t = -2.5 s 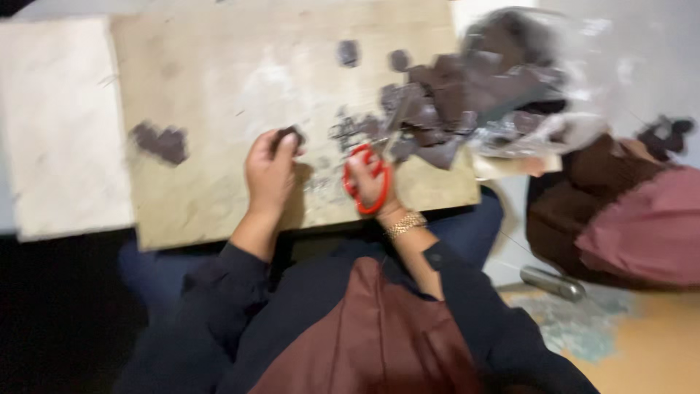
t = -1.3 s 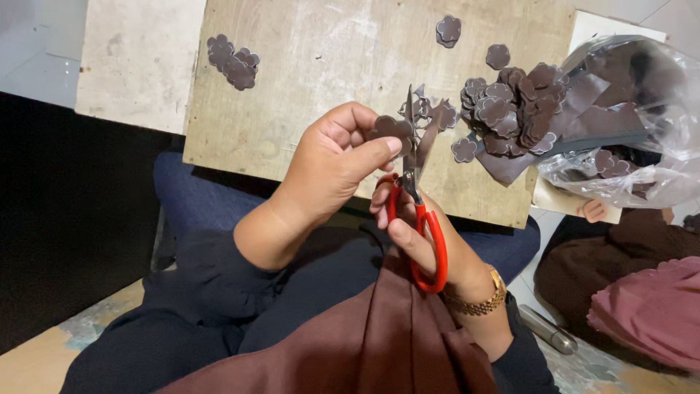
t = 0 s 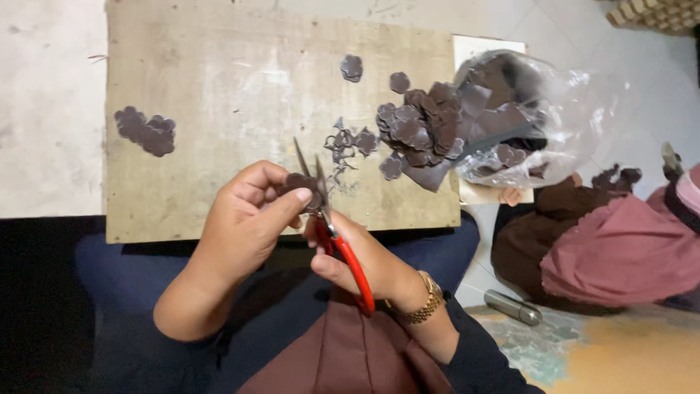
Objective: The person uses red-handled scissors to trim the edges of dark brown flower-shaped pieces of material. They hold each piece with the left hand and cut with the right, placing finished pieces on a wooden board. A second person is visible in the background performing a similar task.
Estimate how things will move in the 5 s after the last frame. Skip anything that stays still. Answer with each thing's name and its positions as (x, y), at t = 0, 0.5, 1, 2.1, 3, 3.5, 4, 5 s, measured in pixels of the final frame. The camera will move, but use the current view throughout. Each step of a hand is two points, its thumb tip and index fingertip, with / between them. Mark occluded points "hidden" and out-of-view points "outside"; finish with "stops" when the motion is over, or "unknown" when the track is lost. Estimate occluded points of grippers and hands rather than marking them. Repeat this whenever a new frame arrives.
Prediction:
dark brown flower-shaped piece: (303, 192) (309, 190) (314, 195) (317, 200) (319, 195) (305, 189) (301, 190) (288, 191)
left hand: (301, 194)/(300, 192) (308, 193)/(306, 192) (315, 191)/(315, 195) (312, 195)/(317, 202) (318, 193)/(320, 196) (307, 187)/(310, 185) (304, 184)/(307, 188) (296, 189)/(296, 194)
right hand: (312, 263)/(307, 232) (337, 264)/(304, 230) (341, 260)/(310, 225) (345, 263)/(308, 227) (340, 238)/(317, 234) (336, 243)/(313, 232) (332, 242)/(314, 237) (328, 242)/(328, 252)

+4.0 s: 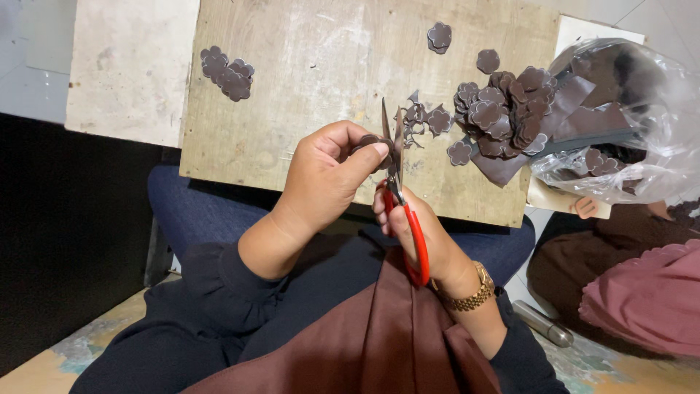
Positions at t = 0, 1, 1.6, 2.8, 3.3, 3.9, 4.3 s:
dark brown flower-shaped piece: (375, 152) (361, 151) (356, 142) (369, 152) (360, 147) (363, 154) (364, 154)
left hand: (380, 147)/(381, 151) (370, 151)/(368, 156) (365, 142)/(370, 137) (366, 146)/(370, 150) (367, 154)/(370, 138) (369, 160)/(364, 151) (369, 160)/(365, 152)
right hand: (399, 211)/(373, 205) (393, 211)/(384, 223) (391, 203)/(384, 214) (398, 215)/(366, 197) (397, 214)/(369, 202) (383, 225)/(372, 213) (384, 224)/(369, 213)

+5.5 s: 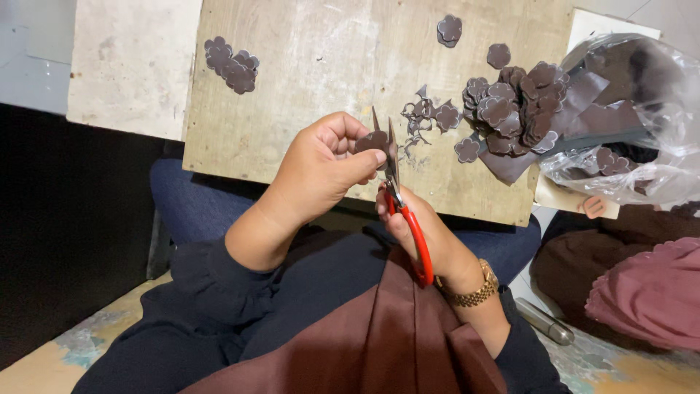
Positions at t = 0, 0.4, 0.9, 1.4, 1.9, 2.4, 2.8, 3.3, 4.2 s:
dark brown flower-shaped piece: (373, 147) (376, 149) (378, 148) (382, 151) (384, 151) (390, 158) (393, 155) (389, 151) (383, 154)
left hand: (378, 155)/(373, 145) (382, 156)/(377, 146) (382, 155)/(377, 146) (386, 155)/(381, 149) (386, 154)/(384, 150) (391, 157)/(388, 160) (393, 154)/(388, 160) (391, 151)/(387, 156) (384, 151)/(381, 155)
right hand: (392, 218)/(378, 209) (395, 222)/(378, 207) (399, 223)/(380, 207) (403, 225)/(377, 198) (411, 223)/(372, 184) (409, 224)/(376, 188) (409, 217)/(375, 191) (414, 217)/(374, 192) (406, 216)/(372, 187)

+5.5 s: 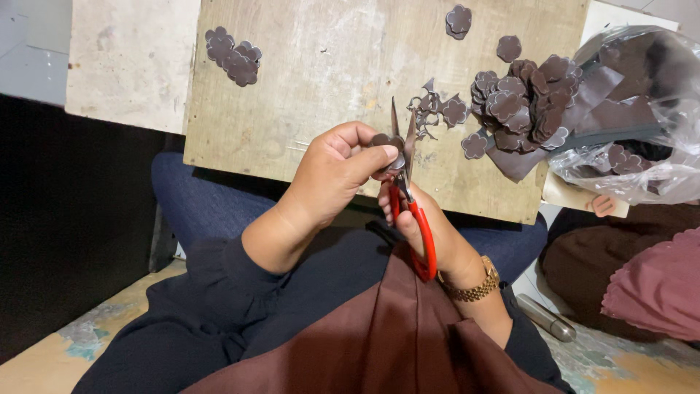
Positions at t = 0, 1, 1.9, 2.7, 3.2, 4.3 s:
dark brown flower-shaped piece: (387, 152) (393, 151) (388, 147) (378, 145) (371, 142) (368, 147)
left hand: (388, 149)/(389, 149) (390, 148)/(388, 153) (389, 144)/(390, 147) (380, 145)/(383, 142) (377, 140)/(380, 140) (376, 146)/(379, 146)
right hand: (404, 218)/(376, 189) (407, 205)/(380, 197) (404, 199)/(383, 203) (401, 201)/(386, 210) (398, 202)/(388, 214) (399, 202)/(389, 218)

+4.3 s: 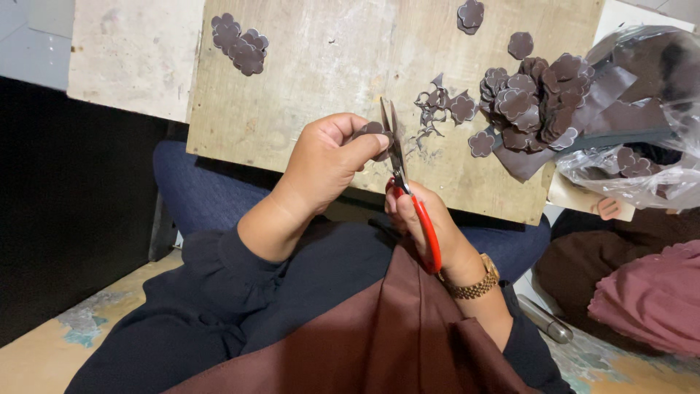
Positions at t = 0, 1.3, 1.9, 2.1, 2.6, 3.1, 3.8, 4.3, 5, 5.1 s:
red-handled scissors: (400, 181) (398, 186) (398, 186) (399, 187) (395, 186) (398, 187) (403, 187) (446, 165) (467, 151) (455, 155)
dark brown flower-shaped piece: (373, 140) (378, 134) (377, 136) (377, 137) (371, 133) (374, 132) (365, 126) (378, 165) (382, 147) (382, 148)
left hand: (381, 139)/(385, 139) (380, 143)/(381, 146) (379, 144)/(381, 146) (378, 145)/(382, 144) (373, 142)/(376, 147) (375, 141)/(375, 148) (365, 137)/(367, 131) (379, 178)/(378, 174) (376, 152)/(388, 146) (375, 152)/(388, 146)
right hand: (403, 198)/(392, 213) (403, 204)/(380, 209) (404, 206)/(382, 210) (403, 205)/(383, 213) (399, 206)/(384, 215) (398, 209)/(386, 210) (397, 202)/(388, 204) (391, 185)/(412, 183) (416, 164)/(432, 165) (408, 170)/(423, 169)

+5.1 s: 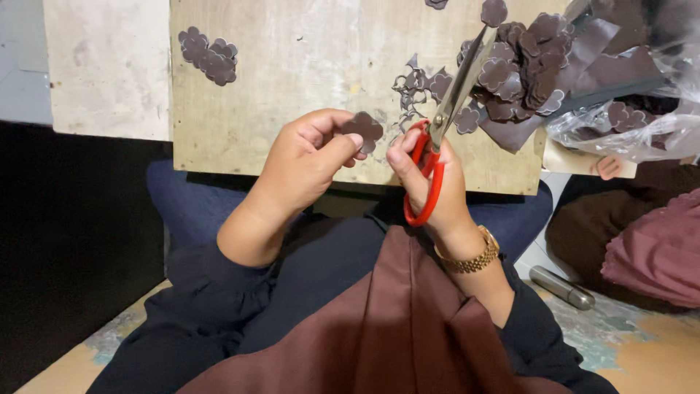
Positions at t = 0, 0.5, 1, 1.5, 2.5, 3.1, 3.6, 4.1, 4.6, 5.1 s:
red-handled scissors: (437, 129) (447, 113) (375, 167) (373, 170) (379, 168) (376, 167) (375, 168) (375, 170) (368, 171) (368, 170)
dark brown flower-shaped piece: (362, 132) (361, 131) (338, 111) (341, 121) (347, 121) (351, 114) (346, 115) (345, 119) (341, 124) (341, 124)
left hand: (356, 138)/(368, 129) (358, 139)/(360, 135) (335, 121)/(340, 118) (339, 131)/(340, 133) (346, 129)/(348, 131) (352, 123)/(353, 135) (347, 123)/(350, 136) (348, 127)/(349, 139) (344, 132)/(342, 146) (343, 132)/(338, 150)
right hand: (393, 151)/(407, 149) (382, 146)/(403, 136) (352, 199)/(351, 171) (355, 203)/(347, 181) (378, 189)/(358, 183) (378, 188)/(357, 182) (377, 188)/(357, 188) (378, 189)/(367, 199) (377, 185)/(351, 196) (375, 184)/(353, 192)

